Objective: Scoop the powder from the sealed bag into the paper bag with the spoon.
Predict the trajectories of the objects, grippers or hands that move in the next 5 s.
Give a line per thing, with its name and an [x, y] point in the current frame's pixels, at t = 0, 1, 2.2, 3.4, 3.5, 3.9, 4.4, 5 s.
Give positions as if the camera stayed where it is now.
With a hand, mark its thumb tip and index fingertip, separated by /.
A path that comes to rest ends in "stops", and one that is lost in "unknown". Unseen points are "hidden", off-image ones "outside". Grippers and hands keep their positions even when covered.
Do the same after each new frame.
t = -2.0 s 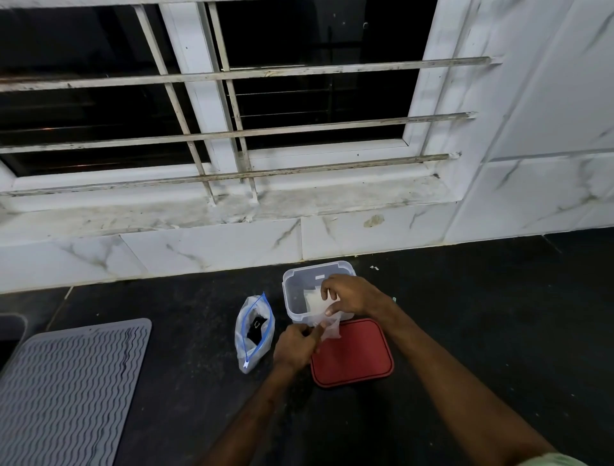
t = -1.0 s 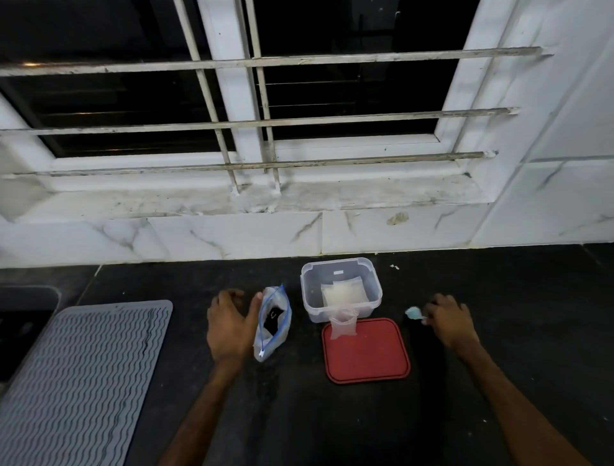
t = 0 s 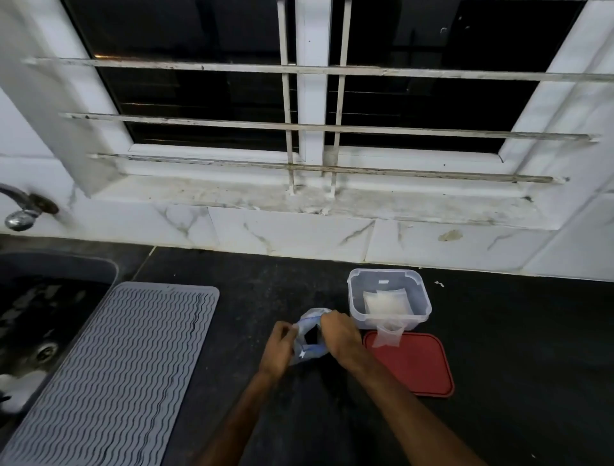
clear zip bag with blue seal: [309, 335] [317, 342] [309, 336] [352, 347] stops
small light blue spoon: hidden hidden [323, 329] [455, 342] [469, 339] [448, 335] [436, 339] [435, 340]
left hand: [295, 325]/[297, 334] [313, 337]/[308, 342] [295, 336]/[296, 335] [385, 312]/[367, 343] [390, 318]/[372, 344] [384, 322]/[376, 341] [390, 324]/[387, 343] [382, 330]/[382, 349]
right hand: [326, 340]/[328, 325] [323, 339]/[323, 344] [329, 335]/[329, 345] [422, 337]/[417, 346] [429, 332]/[425, 341] [416, 331]/[413, 340] [406, 332]/[407, 338] [409, 350]/[405, 345]

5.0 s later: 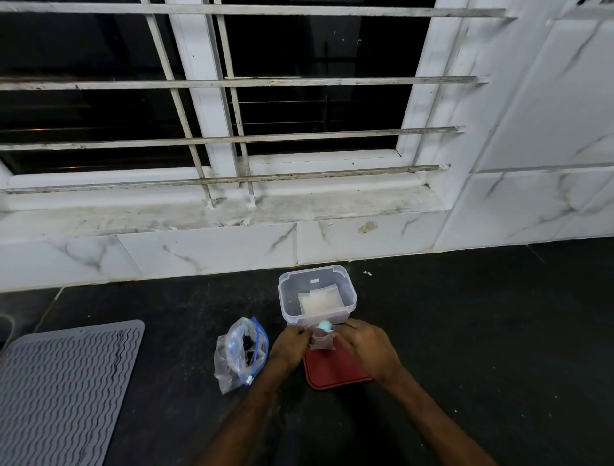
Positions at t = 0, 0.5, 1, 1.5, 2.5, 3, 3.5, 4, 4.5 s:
clear zip bag with blue seal: [241, 355] [241, 355] [241, 355] [213, 355] [226, 352] [229, 349] [236, 350] [246, 356] [237, 350]
small light blue spoon: [326, 328] [327, 317] [301, 321] [282, 335] [246, 361] [253, 346] [252, 347] [258, 359] [251, 353]
left hand: [313, 328]/[314, 347] [311, 324]/[313, 343] [268, 340]/[231, 317] [217, 356]/[211, 360] [225, 343]/[221, 343] [226, 339]/[214, 332] [233, 345]/[225, 325] [240, 348]/[234, 328] [222, 342]/[217, 325]
right hand: [335, 341]/[333, 337] [336, 322]/[335, 333] [311, 325]/[310, 336] [247, 347]/[250, 346] [255, 359]/[259, 367] [262, 344]/[264, 350] [259, 340]/[262, 338] [263, 363]/[265, 370] [256, 350]/[260, 359]

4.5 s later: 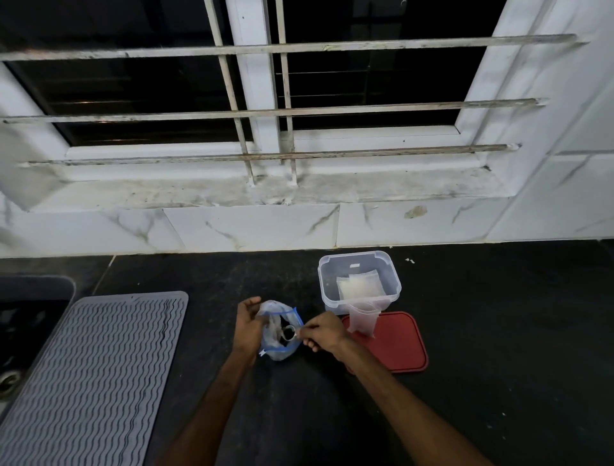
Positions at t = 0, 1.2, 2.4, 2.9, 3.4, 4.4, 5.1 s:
small light blue spoon: [291, 333] [373, 304] [366, 306] [322, 318] [284, 324] [293, 335] [292, 337]
left hand: [263, 321]/[258, 304] [358, 318]/[357, 314] [350, 321]/[355, 313] [291, 336]/[258, 308] [258, 336]/[253, 336] [277, 336]/[267, 325] [274, 337]/[266, 325]
right hand: [296, 332]/[300, 340] [383, 306]/[383, 315] [375, 310]/[371, 311] [333, 321]/[332, 326] [294, 324]/[294, 320] [297, 341]/[299, 347] [296, 341]/[298, 345]

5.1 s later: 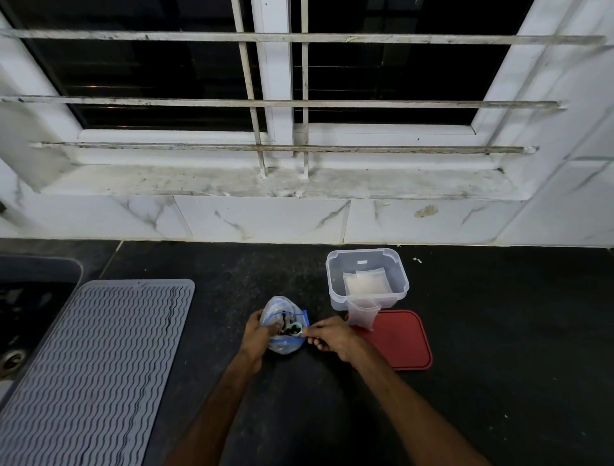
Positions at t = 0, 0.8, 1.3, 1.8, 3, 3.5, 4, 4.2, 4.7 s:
small light blue spoon: [297, 330] [300, 336] [298, 332] [299, 326] [394, 303] [382, 313] [378, 309] [379, 309] [383, 306]
left hand: [280, 329]/[272, 316] [285, 322]/[277, 305] [279, 321]/[272, 313] [281, 320]/[274, 314] [360, 322]/[367, 303] [359, 317]/[361, 312] [351, 318]/[356, 315] stops
right hand: [302, 334]/[304, 338] [305, 337]/[309, 343] [304, 325]/[309, 336] [305, 321]/[305, 326] [388, 301]/[387, 310] [378, 305]/[379, 313] [376, 308]/[373, 304] [376, 309]/[375, 304] [381, 306]/[377, 307]

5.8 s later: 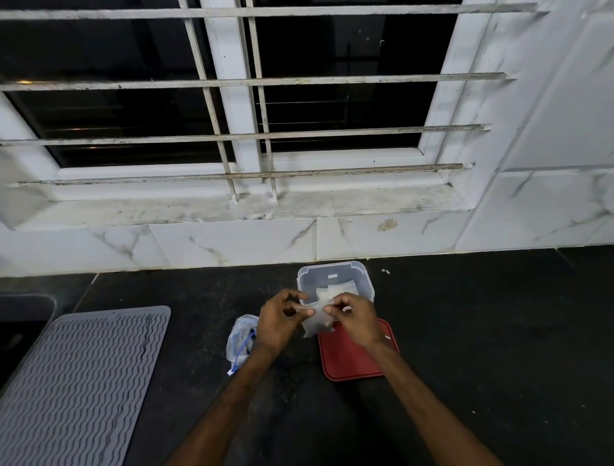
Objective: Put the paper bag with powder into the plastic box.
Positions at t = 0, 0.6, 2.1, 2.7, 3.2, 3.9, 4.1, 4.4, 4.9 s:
small white paper bag: [317, 319] [314, 318] [315, 321] [313, 322] [315, 337] [309, 336] stops
left hand: [312, 314]/[307, 302] [310, 310]/[307, 309] [313, 318]/[313, 310] [313, 318]/[310, 313] [308, 332]/[309, 329] [294, 301]/[284, 284] [297, 300]/[287, 283] [306, 301]/[297, 285] [304, 302]/[295, 284]
right hand: [325, 310]/[329, 311] [318, 305]/[321, 307] [323, 307]/[325, 309] [312, 326]/[317, 326] [338, 307]/[340, 313] [340, 307]/[335, 284] [340, 304]/[340, 285] [346, 294]/[345, 277] [340, 290]/[352, 272]

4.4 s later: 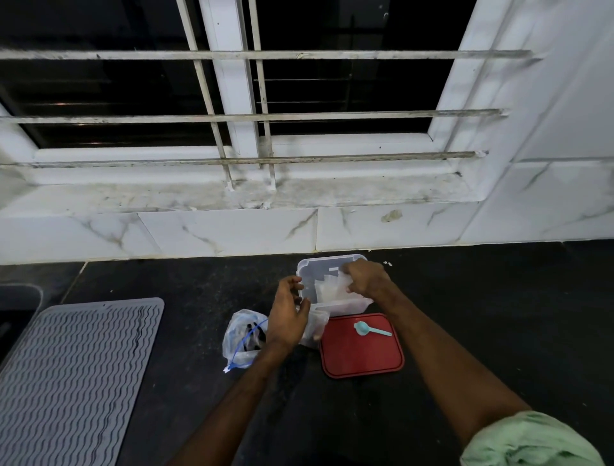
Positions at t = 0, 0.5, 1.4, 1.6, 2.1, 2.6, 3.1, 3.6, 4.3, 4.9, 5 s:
small white paper bag: [337, 286] [339, 287] [314, 296] [315, 299] [321, 315] [316, 310] [314, 318] [308, 313] [311, 320] [309, 348] [306, 345]
left hand: [307, 298]/[297, 280] [305, 299]/[295, 280] [308, 293]/[308, 297] [307, 295]/[307, 300] [316, 293]/[312, 297] [304, 294]/[299, 297] [298, 297]/[300, 297] [293, 298]/[293, 302] [297, 305]/[293, 302] [306, 325]/[300, 326] [305, 320]/[299, 322]
right hand: [348, 288]/[347, 271] [342, 285]/[354, 267] [315, 279]/[312, 292] [312, 289]/[315, 291] [311, 282]/[315, 296] [323, 292]/[327, 292] [311, 295]/[313, 294] [316, 304]/[320, 312] [314, 307]/[312, 300] [321, 326]/[323, 331] [320, 324]/[323, 332]

